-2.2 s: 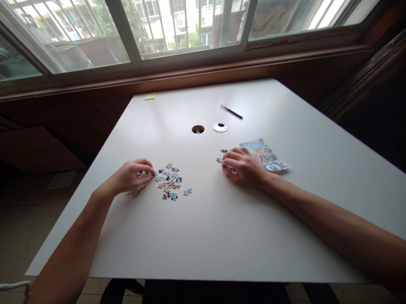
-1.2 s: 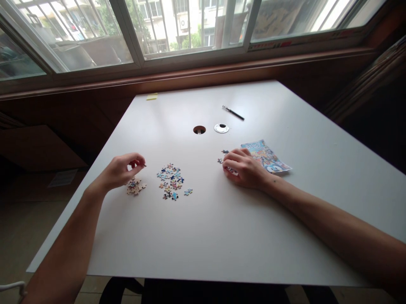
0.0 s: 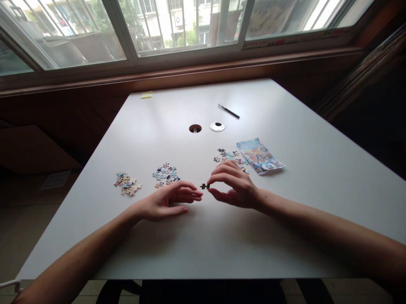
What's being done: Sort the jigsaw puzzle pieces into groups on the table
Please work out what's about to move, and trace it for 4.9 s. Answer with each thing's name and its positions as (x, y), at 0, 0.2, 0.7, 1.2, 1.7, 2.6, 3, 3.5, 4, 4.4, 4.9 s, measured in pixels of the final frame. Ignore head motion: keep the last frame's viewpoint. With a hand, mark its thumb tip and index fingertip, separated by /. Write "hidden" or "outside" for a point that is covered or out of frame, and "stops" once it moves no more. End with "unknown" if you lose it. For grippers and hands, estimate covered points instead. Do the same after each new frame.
dark multicolored puzzle piece: (204, 186) (207, 180) (226, 176) (230, 173) (230, 175) hidden hidden hidden hidden hidden hidden
beige-backed puzzle piece: hidden hidden hidden hidden hidden hidden (134, 166) (133, 156) stops
dark puzzle piece with beige back: hidden hidden hidden hidden hidden (140, 184) (140, 184) (140, 184) (140, 184) (141, 182) (175, 178)
left hand: (187, 211)/(199, 193) (187, 212)/(198, 198) (186, 214)/(194, 212) (181, 205)/(184, 207) (139, 164)/(139, 164) (134, 181)/(131, 182) (135, 176)/(130, 177) (136, 176)/(135, 176) (134, 179)/(133, 178) (140, 185)/(136, 186) (170, 184)/(173, 184)
right hand: (210, 189)/(210, 187) (212, 181)/(213, 178) (235, 175)/(232, 175) (236, 172)/(233, 174) (235, 174)/(236, 177) (219, 191)/(216, 193) stops

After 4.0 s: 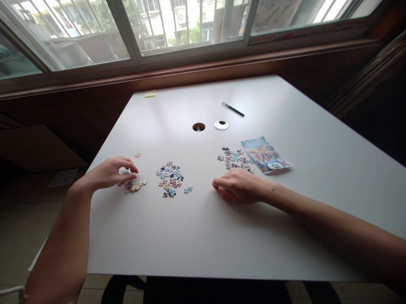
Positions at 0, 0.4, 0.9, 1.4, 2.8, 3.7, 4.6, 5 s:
beige-backed puzzle piece: (138, 155) (138, 155) (138, 155) (138, 155) (140, 155) hidden (204, 231) (222, 166)
dark puzzle piece with beige back: (145, 182) (145, 180) (179, 176) (191, 183) (220, 172) hidden hidden hidden
left hand: (139, 177)/(137, 176) (145, 183)/(140, 184) (174, 182)/(177, 183) (182, 191)/(190, 191) (140, 158)/(140, 157) (175, 212)/(195, 183) (180, 281)/(210, 259) (159, 172)/(152, 179)
right hand: (224, 190)/(221, 192) (224, 190)/(220, 191) (224, 190)/(220, 191) (221, 192)/(215, 193) (226, 170)/(223, 173) (222, 179)/(216, 181) (208, 225)/(210, 226) (225, 163)/(226, 165)

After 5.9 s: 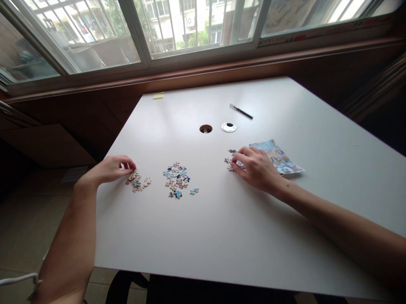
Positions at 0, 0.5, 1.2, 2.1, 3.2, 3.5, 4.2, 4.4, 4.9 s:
dark patterned puzzle piece: (135, 171) (139, 163) (203, 189) (211, 213) (237, 178) (236, 178) hidden hidden hidden
blue puzzle piece with beige back: hidden hidden (139, 158) (139, 158) (139, 158) (139, 158) (135, 159) (141, 157) (167, 168)
left hand: (136, 171)/(135, 171) (142, 166)/(139, 165) (187, 206)/(203, 191) (187, 233)/(215, 213) unknown
right hand: (233, 163)/(234, 164) (233, 163)/(234, 165) (226, 177)/(224, 177) (217, 215)/(212, 210) (243, 179)/(242, 176) (238, 181)/(240, 179) (227, 189)/(233, 193) stops

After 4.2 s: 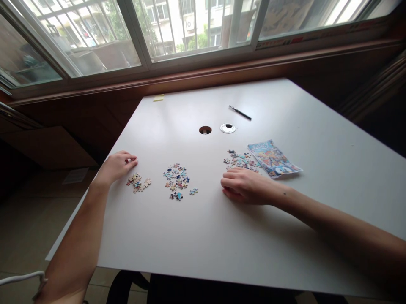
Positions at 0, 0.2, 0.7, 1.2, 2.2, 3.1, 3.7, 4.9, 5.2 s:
blue puzzle piece with beige back: (136, 160) (142, 158) (168, 169) (163, 183) (163, 182) (163, 182) (163, 182) hidden hidden
reddish multicolored puzzle piece: hidden hidden hidden hidden (149, 171) (158, 160) (162, 168) stops
multicolored puzzle piece with beige back: hidden hidden hidden hidden (154, 176) (154, 176) (154, 176) (168, 174) (172, 178)
left hand: (138, 161)/(137, 161) (142, 157)/(142, 158) (168, 168)/(168, 165) (165, 180)/(163, 182) (149, 174)/(148, 174) (157, 166)/(157, 164) (155, 171)/(154, 169) (168, 174)/(169, 173) (176, 178)/(176, 177)

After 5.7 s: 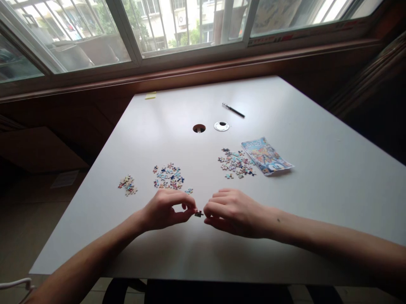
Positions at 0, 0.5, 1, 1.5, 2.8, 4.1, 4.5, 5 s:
multicolored puzzle piece with beige back: (199, 213) (202, 218) (219, 173) (219, 173) (219, 173) (219, 173) (219, 173) hidden
yellowish puzzle piece: hidden hidden hidden hidden (127, 175) (151, 180) stops
blue-gray puzzle piece: hidden hidden hidden hidden (136, 177) (136, 177) (136, 176) (164, 173)
left hand: (193, 211)/(196, 212) (196, 216)/(202, 217) (163, 173)/(168, 172) (124, 162)/(124, 162) (129, 176)/(126, 177) (139, 170)/(139, 171) (137, 178)/(136, 176) (162, 174)/(163, 171)
right hand: (206, 220)/(209, 218) (208, 217)/(207, 219) (222, 168)/(226, 172) (221, 170)/(226, 171) (224, 169)/(223, 170) (223, 170)/(222, 172) stops

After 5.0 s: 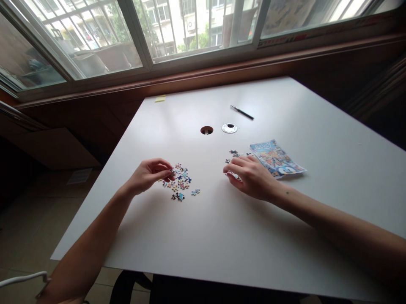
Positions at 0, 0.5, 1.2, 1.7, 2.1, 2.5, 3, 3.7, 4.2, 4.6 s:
blue-gray puzzle piece: (173, 173) (210, 203) (248, 171) (249, 185) (248, 184) (250, 181) (249, 181) hidden hidden hidden
deep blue puzzle piece: (142, 173) (142, 173) (142, 173) (142, 173) (142, 173) (142, 173) (142, 173) (142, 173) (141, 173) (157, 171)
left hand: (171, 173)/(171, 170) (209, 203)/(205, 202) (195, 186)/(190, 189) (185, 180)/(181, 181) (142, 156)/(142, 156) (151, 161)/(152, 159) (154, 160)/(154, 158) (151, 164)/(152, 165) (143, 173)/(141, 173) (157, 171)/(156, 167)
right hand: (230, 174)/(227, 175) (217, 202)/(217, 200) (249, 171)/(249, 172) (257, 180)/(254, 184) (253, 180)/(252, 183) (255, 178)/(257, 181) (254, 177)/(254, 180) (253, 178)/(253, 181) (251, 179)/(252, 182) (246, 180)/(246, 184)

